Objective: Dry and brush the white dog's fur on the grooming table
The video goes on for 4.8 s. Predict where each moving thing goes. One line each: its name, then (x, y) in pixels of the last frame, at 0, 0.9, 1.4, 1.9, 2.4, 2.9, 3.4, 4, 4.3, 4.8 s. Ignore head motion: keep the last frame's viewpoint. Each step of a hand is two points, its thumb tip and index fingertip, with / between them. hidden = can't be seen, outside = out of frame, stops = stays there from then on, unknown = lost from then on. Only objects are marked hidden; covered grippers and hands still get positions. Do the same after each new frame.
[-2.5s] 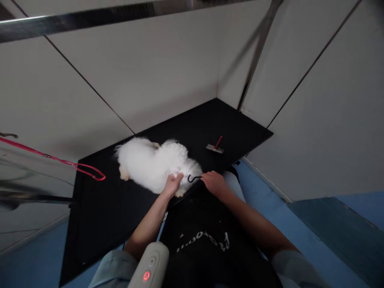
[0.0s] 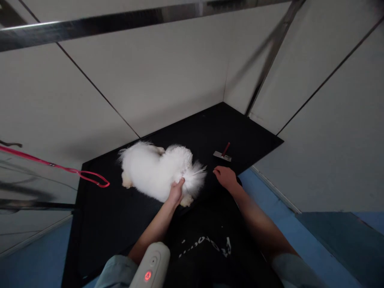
white fluffy dog: (157, 171) (159, 171) (159, 170) (157, 169) (151, 165) (155, 153) (159, 142) (166, 136) (166, 145) (162, 148)
small black dematting comb: (214, 171) (197, 172) (197, 180) (193, 172) (179, 175) (196, 194) (203, 175) (239, 154) (240, 146) (240, 146)
red-handled slicker brush: (223, 154) (223, 154) (223, 154) (223, 154) (223, 154) (223, 154) (223, 154) (223, 154) (224, 155) (180, 164)
left hand: (184, 177)/(185, 176) (193, 170)/(193, 171) (191, 171)/(190, 170) (187, 168)/(188, 169) (175, 169)/(173, 167) unknown
right hand: (214, 171)/(213, 172) (200, 180)/(198, 183) (202, 192)/(203, 198) (191, 179)/(189, 181) (183, 181)/(181, 185) (199, 199)/(199, 205) (204, 175)/(203, 178) (238, 157)/(236, 156) (230, 152)/(234, 152) (184, 163)/(186, 159)

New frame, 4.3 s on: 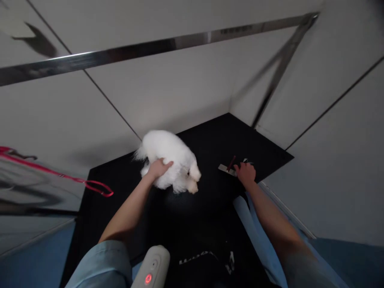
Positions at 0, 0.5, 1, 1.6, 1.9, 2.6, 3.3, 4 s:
white fluffy dog: (169, 156) (165, 160) (172, 165) (173, 166) (172, 167) (174, 170) stops
red-handled slicker brush: (229, 169) (182, 178) (191, 187) (187, 204) (188, 201) (196, 190) (211, 173) (199, 205)
left hand: (173, 162)/(166, 162) (176, 178)/(176, 178) (177, 195)/(179, 193) (181, 198)/(182, 194) (187, 206)/(184, 195) (196, 210)/(187, 196) (199, 209)/(190, 197) (190, 206)/(189, 201)
right hand: (234, 166)/(239, 166) (186, 178)/(189, 173) (197, 186)/(199, 183) (203, 187)/(203, 183) (199, 192)/(200, 189) (198, 190)/(199, 189) (208, 179)/(210, 178) (206, 194)/(207, 192)

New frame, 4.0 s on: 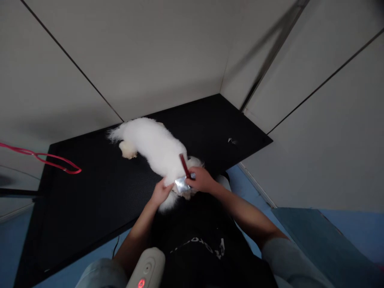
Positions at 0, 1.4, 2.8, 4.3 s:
red-handled slicker brush: (184, 181) (180, 162) (178, 174) (184, 153)
left hand: (174, 182)/(173, 179) (164, 198)/(161, 208) (160, 191)/(158, 197) (157, 172)/(155, 181)
right hand: (191, 171)/(192, 169) (180, 164)/(181, 162) (182, 168)/(183, 167) (180, 159)/(181, 160)

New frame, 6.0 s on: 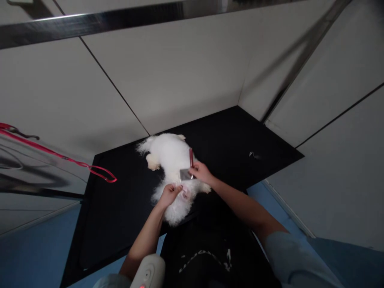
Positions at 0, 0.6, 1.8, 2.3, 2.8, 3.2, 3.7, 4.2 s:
white fluffy dog: (174, 163) (173, 163) (172, 166) (173, 165) (173, 166) (174, 170) (146, 159) (145, 153)
red-handled slicker brush: (187, 172) (189, 167) (186, 168) (198, 166) (186, 187) (203, 177) (194, 195) (172, 180)
left hand: (184, 186)/(177, 195) (185, 188)/(183, 193) (182, 190)/(179, 194) (177, 190)/(176, 191) (172, 190)/(172, 191) (180, 216)/(185, 213) (126, 169)/(116, 170) (134, 166)/(136, 166)
right hand: (191, 167)/(193, 167) (191, 167)/(191, 165) (191, 164)/(191, 165) (197, 173)/(196, 174) (193, 183)/(193, 183) (207, 178)/(207, 178) (193, 194)/(193, 194) (174, 180)/(175, 180)

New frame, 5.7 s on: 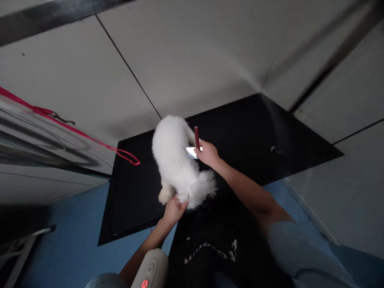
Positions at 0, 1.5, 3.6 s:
white fluffy dog: (176, 160) (177, 170) (180, 169)
red-handled slicker brush: (194, 150) (208, 174) (219, 172)
left hand: (186, 199)/(186, 202) (185, 208)/(181, 215) (209, 167)/(212, 174)
right hand: (190, 157)/(191, 157) (208, 174)/(210, 175) (230, 169)/(231, 169)

